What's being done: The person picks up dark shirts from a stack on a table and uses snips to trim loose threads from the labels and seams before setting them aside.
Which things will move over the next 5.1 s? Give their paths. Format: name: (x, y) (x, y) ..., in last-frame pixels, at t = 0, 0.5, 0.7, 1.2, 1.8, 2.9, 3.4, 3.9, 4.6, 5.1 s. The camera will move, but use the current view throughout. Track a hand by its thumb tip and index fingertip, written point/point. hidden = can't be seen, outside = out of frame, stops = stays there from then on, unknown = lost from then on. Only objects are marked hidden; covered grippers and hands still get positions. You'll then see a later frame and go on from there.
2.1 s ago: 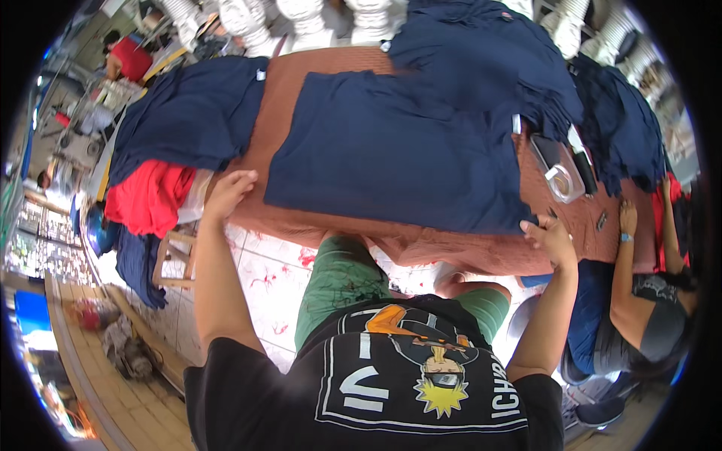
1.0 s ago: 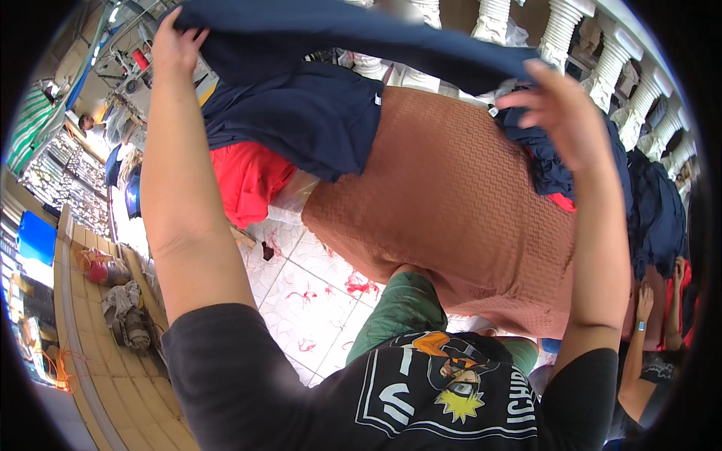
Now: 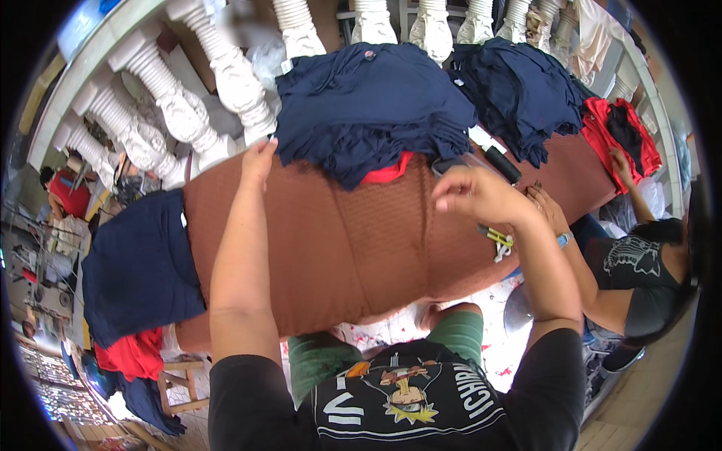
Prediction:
navy T-shirt: (367, 99) (376, 100) (359, 86) (203, 165) (293, 272) (350, 218) (298, 127) (192, 62) (353, 224) (321, 221)
yellow thread snips: (498, 237) (498, 237) (498, 237) (498, 237) (498, 237) (498, 237) (498, 237) (498, 237) (482, 232) (456, 235)
left hand: (276, 137)/(269, 141) (280, 135)/(273, 135) (245, 87)/(239, 91) (49, 146)/(53, 138) (278, 121)/(302, 88) (312, 258)/(311, 240) (38, 211)/(46, 194) unknown
right hand: (440, 204)/(437, 197) (445, 195)/(444, 191) (438, 180)/(440, 173) (362, 147)/(366, 132) (421, 266)/(425, 253) (412, 84)/(413, 77) unknown

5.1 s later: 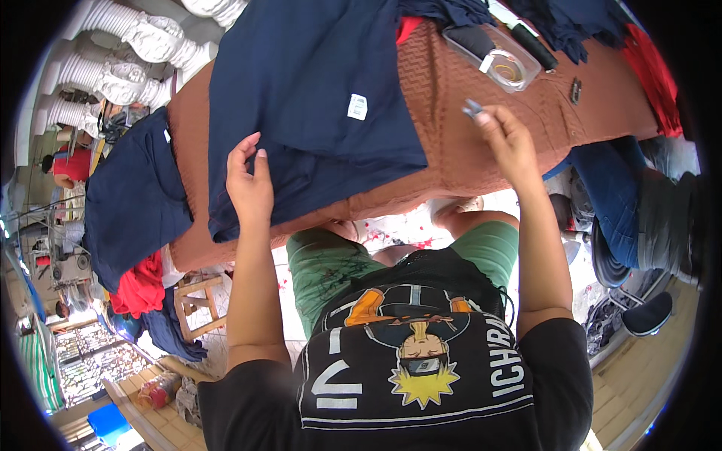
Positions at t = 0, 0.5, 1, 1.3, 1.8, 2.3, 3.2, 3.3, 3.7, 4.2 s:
navy T-shirt: (307, 101) (300, 112) (299, 121) (299, 121) (301, 127) stops
yellow thread snips: (476, 112) (432, 151) (458, 152) (414, 155) (414, 163) (405, 165) (405, 161) (405, 161) (400, 163) (392, 159)
left hand: (259, 152)/(256, 136) (360, 159)/(373, 145) (329, 200)/(324, 192) (383, 170)/(379, 150) (373, 153)/(370, 152) (363, 175)/(361, 167) (370, 158)/(365, 156) (371, 157)/(366, 155) (371, 156)/(367, 155) (375, 160)/(371, 157)
right hand: (474, 122)/(476, 113) (429, 161)/(424, 149) (442, 163)/(439, 137) (401, 161)/(398, 146) (403, 167)/(400, 157) (399, 169)/(396, 157) (397, 166)/(394, 158) (397, 168)/(393, 158) (397, 168)/(391, 158) (391, 163)/(388, 154)

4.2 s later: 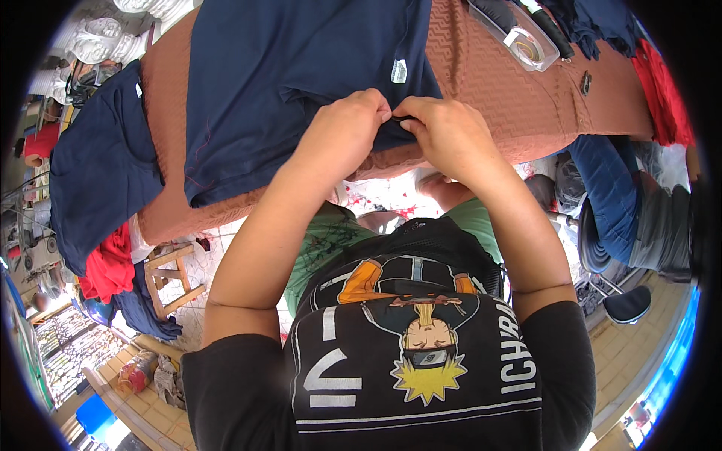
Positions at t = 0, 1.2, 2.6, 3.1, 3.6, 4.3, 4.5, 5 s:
navy T-shirt: (302, 73) (310, 71) (303, 65) (322, 68) (311, 80) (319, 71) (309, 65) (307, 68)
yellow thread snips: (406, 117) (481, 154) (426, 132) (469, 121) (450, 114) (448, 114) (443, 110) (429, 118)
left hand: (390, 117)/(383, 113) (344, 132)/(350, 114) (348, 127)/(352, 108) (336, 84)/(325, 71) (409, 127)/(406, 108) (399, 161)/(386, 190) (385, 112)/(385, 99) (395, 100)/(393, 94)
right hand: (407, 122)/(402, 112) (485, 171)/(476, 145) (424, 131)/(420, 113) (441, 120)/(448, 124) (438, 118)/(437, 101) (435, 119)/(436, 103) (432, 117)/(432, 99) (423, 121)/(421, 110)

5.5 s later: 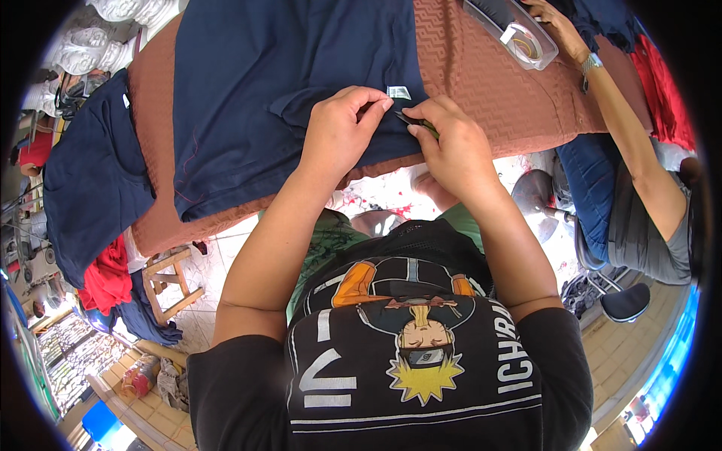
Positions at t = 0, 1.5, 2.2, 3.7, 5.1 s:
navy T-shirt: (288, 81) (287, 92) (328, 71) (338, 53) (338, 71)
yellow thread snips: (417, 122) (410, 110) (592, 100) (403, 96) (353, 130)
left hand: (385, 102)/(382, 98) (355, 207)/(348, 184) (325, 144)/(328, 106) (304, 188)/(302, 187) (323, 134)/(325, 131)
right hand: (413, 126)/(412, 115) (389, 120)/(395, 85) (582, 88)/(582, 83) (387, 107)/(386, 83) (358, 134)/(346, 121)

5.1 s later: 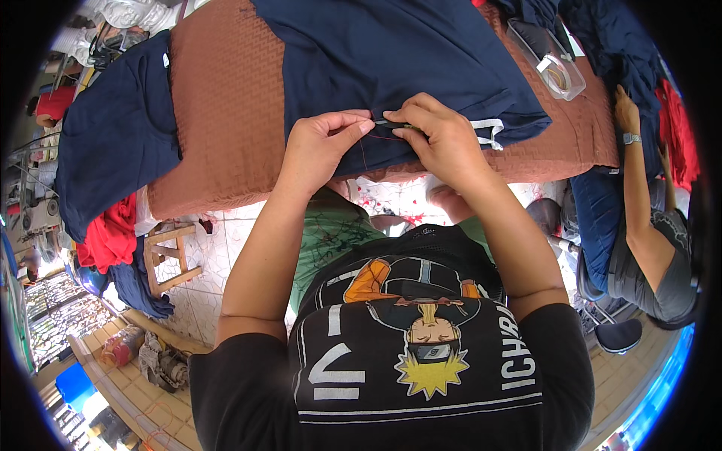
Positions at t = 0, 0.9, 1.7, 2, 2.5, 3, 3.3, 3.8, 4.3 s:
navy T-shirt: (395, 68) (387, 72) (390, 59) (395, 63) (397, 67) (395, 71) (395, 73) (392, 72) (381, 73)
yellow thread snips: (397, 125) (440, 103) (519, 95) (437, 119) (437, 121) (417, 140) (414, 147) (403, 143) (494, 89)
left hand: (370, 124)/(369, 122) (345, 163)/(339, 143) (319, 113)/(311, 94) (387, 153)/(401, 135) (360, 172)/(357, 167) (373, 156)/(369, 144) (367, 146)/(369, 145) (366, 144)/(368, 145) (251, 136)/(231, 106)
right hand: (402, 130)/(393, 116) (425, 115)/(427, 86) (501, 89)/(515, 79) (417, 124)/(421, 105) (420, 125)/(425, 108) (402, 146)/(404, 132) (404, 156)/(405, 138) (397, 150)/(397, 136) (473, 90)/(482, 71)

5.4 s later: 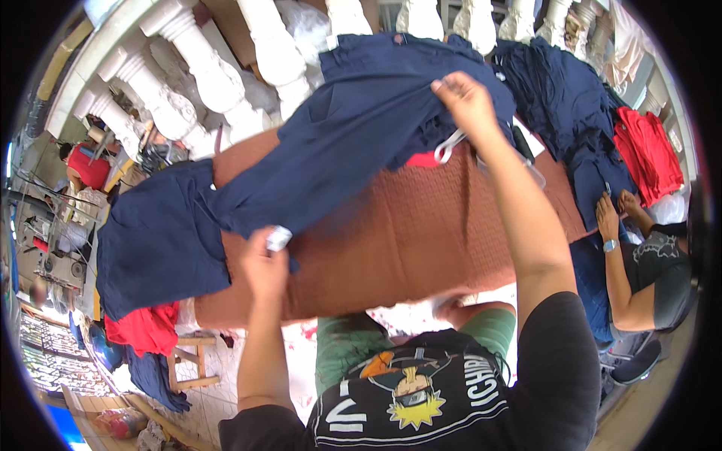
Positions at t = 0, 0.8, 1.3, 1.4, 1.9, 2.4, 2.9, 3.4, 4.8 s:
navy T-shirt: (344, 141) (360, 227) (358, 244) (356, 243) (364, 241) (362, 237) (358, 238) (357, 240) (354, 242)
yellow thread snips: (453, 92) (484, 239) (475, 271) (470, 269) (474, 276) (477, 269) (479, 268) (461, 271) (456, 282)
left hand: (279, 241)/(277, 231) (235, 281)/(243, 278) (430, 287)/(437, 275) (436, 280)/(442, 263) (430, 267)/(440, 256) (450, 273)/(454, 261) (442, 258)/(434, 260) (445, 258)/(439, 258) (400, 284)/(406, 275)
right hand: (433, 84)/(438, 89) (466, 241)/(466, 242) (456, 275)/(455, 266) (455, 271)/(456, 266) (456, 277)/(458, 264) (460, 271)/(459, 267) (464, 269)/(467, 254) (451, 275)/(452, 264) (454, 285)/(442, 271)

